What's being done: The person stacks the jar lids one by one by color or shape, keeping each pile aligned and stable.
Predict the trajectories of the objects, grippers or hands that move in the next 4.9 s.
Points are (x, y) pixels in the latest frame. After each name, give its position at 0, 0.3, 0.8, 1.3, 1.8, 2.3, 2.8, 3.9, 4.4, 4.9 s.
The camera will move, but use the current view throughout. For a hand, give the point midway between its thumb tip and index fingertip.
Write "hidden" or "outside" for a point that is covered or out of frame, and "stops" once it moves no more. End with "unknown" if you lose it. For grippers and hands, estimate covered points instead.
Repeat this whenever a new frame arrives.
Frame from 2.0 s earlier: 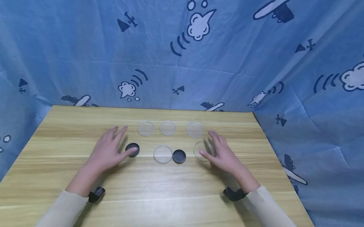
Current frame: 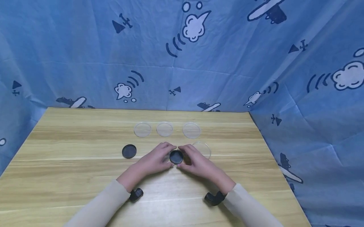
black jar lid: (176, 157) (176, 157) (176, 157) (176, 157) (177, 157) (176, 155) (173, 157) (154, 161) (141, 163) (135, 163)
left hand: (181, 155) (182, 156) (183, 156) (183, 157) (184, 155) (184, 154) (180, 156) (160, 159) (146, 161) (141, 162)
right hand: (184, 157) (183, 157) (183, 157) (183, 157) (183, 156) (183, 156) (180, 158) (160, 161) (147, 163) (141, 164)

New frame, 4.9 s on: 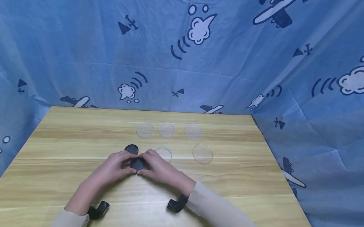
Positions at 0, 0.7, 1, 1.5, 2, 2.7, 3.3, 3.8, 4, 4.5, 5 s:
left hand: (143, 163) (141, 161) (141, 161) (141, 161) (138, 156) (138, 146) stops

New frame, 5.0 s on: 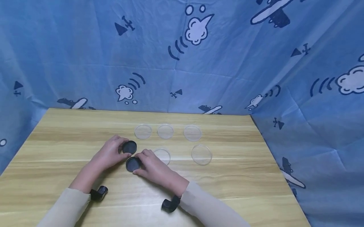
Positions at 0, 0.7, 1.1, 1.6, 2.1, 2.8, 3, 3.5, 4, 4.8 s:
black jar lid: (129, 148) (129, 151) (128, 156) (130, 162) (132, 163) stops
left hand: (136, 148) (135, 151) (134, 157) (136, 163) (139, 164) stops

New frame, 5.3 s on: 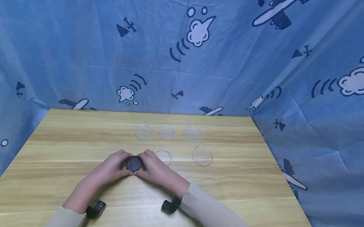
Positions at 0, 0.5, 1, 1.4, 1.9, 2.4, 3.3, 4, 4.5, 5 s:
clear round lid: (162, 158) (162, 158) (162, 158) (161, 159) (162, 158) (162, 157) (165, 162) stops
right hand: (142, 166) (143, 162) (159, 155) (165, 157) (167, 157) (167, 157) (170, 161) (171, 163) stops

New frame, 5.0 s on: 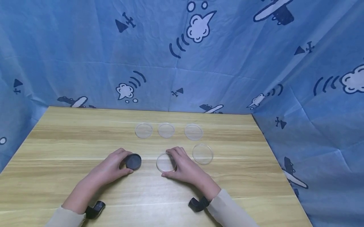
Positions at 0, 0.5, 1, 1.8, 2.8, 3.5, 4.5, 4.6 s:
right hand: (170, 162) (170, 162) (170, 162) (166, 146) (154, 128) stops

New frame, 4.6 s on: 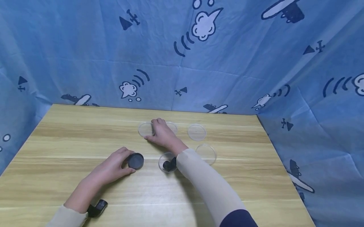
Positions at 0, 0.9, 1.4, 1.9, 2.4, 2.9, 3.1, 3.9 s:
clear round lid: (147, 131) (149, 132) (151, 134) (155, 137) (158, 143) (163, 148) (164, 150) (168, 157)
right hand: (155, 129) (157, 132) (159, 133) (163, 138) (167, 142) (171, 147) (173, 150) (176, 157)

